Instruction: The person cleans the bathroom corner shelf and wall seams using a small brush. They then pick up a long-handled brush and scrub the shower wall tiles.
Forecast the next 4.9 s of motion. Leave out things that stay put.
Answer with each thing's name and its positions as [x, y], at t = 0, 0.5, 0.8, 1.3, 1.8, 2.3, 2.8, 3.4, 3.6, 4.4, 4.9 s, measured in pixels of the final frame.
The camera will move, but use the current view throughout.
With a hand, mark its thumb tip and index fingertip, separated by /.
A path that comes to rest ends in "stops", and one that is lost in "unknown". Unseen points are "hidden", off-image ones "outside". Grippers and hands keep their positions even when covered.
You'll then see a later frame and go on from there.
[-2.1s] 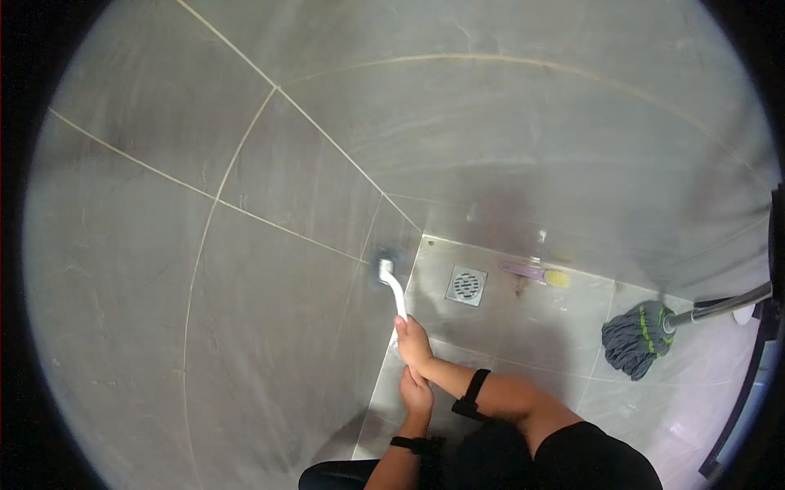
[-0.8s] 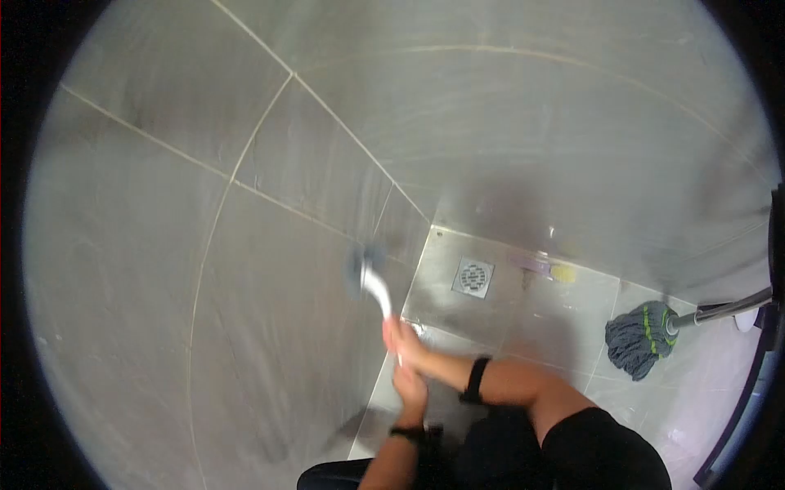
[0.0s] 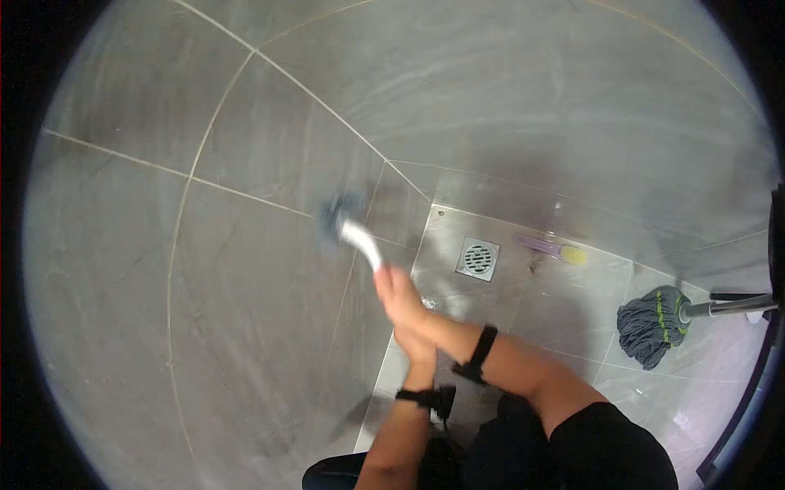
white long-handled scrub brush with gray bristles: [377, 263] [341, 199] [366, 301] [358, 281] [288, 287] [190, 60] [618, 341] hidden [59, 124] hidden hidden
left hand: [414, 308]/[414, 305] [406, 286]/[400, 280] [420, 330]/[407, 312] [432, 307]/[422, 289] [382, 320]/[376, 299] outside outside unknown
right hand: [377, 270]/[379, 289] [334, 210]/[344, 230] [365, 314]/[364, 306] [356, 299]/[367, 293] [283, 299]/[305, 287] [178, 76]/[208, 96] [611, 371]/[624, 350] unknown

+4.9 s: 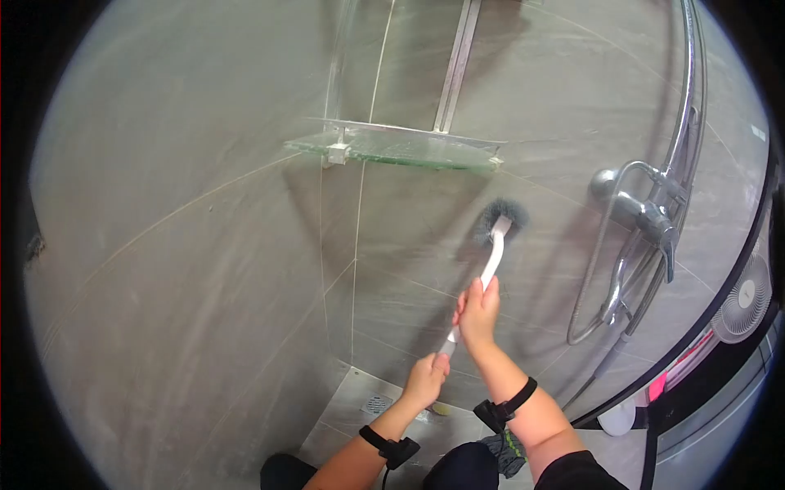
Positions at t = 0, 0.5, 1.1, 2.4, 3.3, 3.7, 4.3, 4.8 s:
white long-handled scrub brush with gray bristles: [483, 284] [454, 242] [520, 276] [412, 273] [434, 250] [367, 231] [316, 270] [345, 273]
left hand: [444, 352]/[444, 371] [434, 318]/[440, 338] [485, 339]/[478, 356] [418, 330]/[433, 349] [421, 297]/[412, 305] [368, 277]/[360, 282] [327, 326]/[327, 339] [344, 320]/[356, 347]
right hand: [473, 278]/[474, 279] [449, 228]/[447, 238] [519, 261]/[515, 266] [401, 280]/[411, 274] [381, 419]/[380, 414] [381, 414]/[379, 411] [390, 404]/[390, 401] [387, 342]/[382, 328]

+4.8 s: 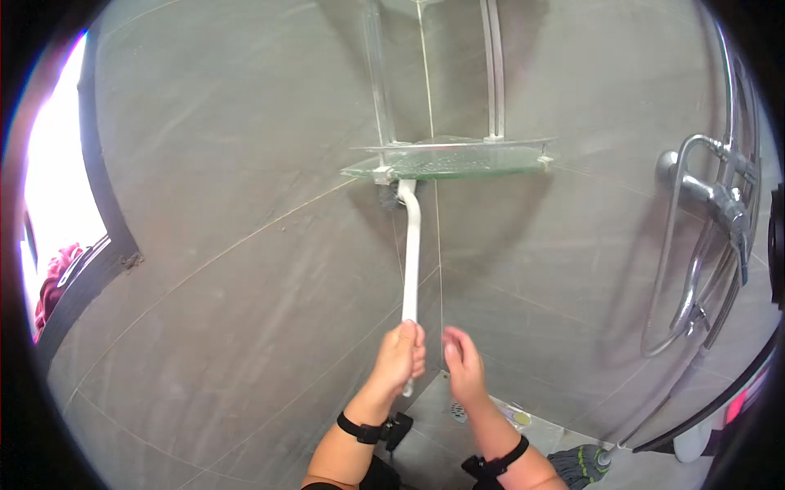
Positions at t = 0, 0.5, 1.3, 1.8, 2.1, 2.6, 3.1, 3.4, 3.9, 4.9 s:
white long-handled scrub brush with gray bristles: [411, 279] [309, 323] [328, 315] [417, 327] [407, 324] [445, 261] [441, 306] [449, 255] [467, 301] [545, 344]
left hand: [407, 321]/[418, 347] [374, 377]/[392, 383] [396, 365]/[398, 359] [411, 381]/[417, 387] [401, 365]/[398, 367] [443, 288]/[450, 308] [441, 329]/[440, 337] [459, 281]/[456, 289] [469, 322]/[462, 325] [527, 359]/[520, 379]
right hand: [450, 345]/[449, 331] [308, 338]/[304, 292] [328, 325]/[330, 287] [413, 339]/[420, 321] [444, 375]/[452, 361] [468, 390]/[471, 379] [476, 387]/[478, 378] [486, 384]/[487, 376] [498, 378]/[498, 372] [554, 347]/[543, 343]

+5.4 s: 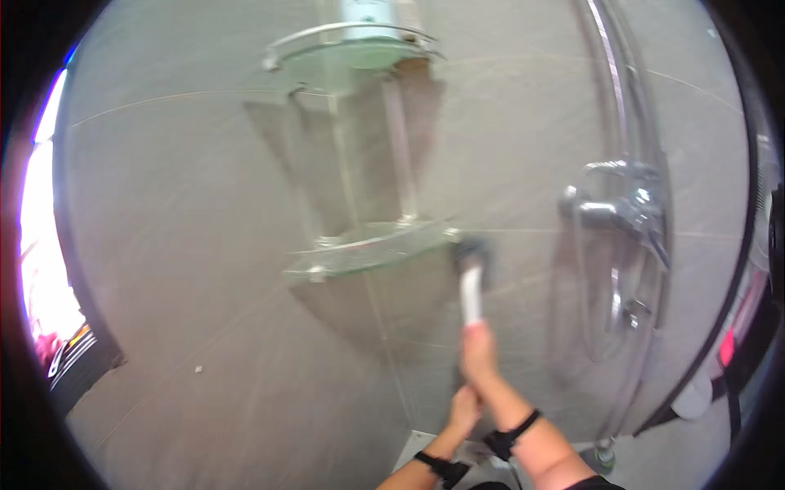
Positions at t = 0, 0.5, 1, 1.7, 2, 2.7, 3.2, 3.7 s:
white long-handled scrub brush with gray bristles: [472, 318] [533, 326] [529, 301] [511, 391] [545, 329] [548, 393] [505, 414] [532, 406]
left hand: [471, 385]/[481, 397] [500, 387]/[496, 392] [504, 370]/[504, 386] [494, 431]/[492, 439] [517, 391]/[517, 393] [515, 437]/[511, 433] [504, 460]/[505, 467] [513, 448]/[512, 448]
right hand: [469, 325]/[468, 334] [520, 332]/[513, 341] [517, 311]/[510, 322] [507, 385]/[502, 395] [540, 334]/[531, 345] [545, 392]/[533, 403] [500, 415]/[496, 428] [525, 408]/[518, 420]

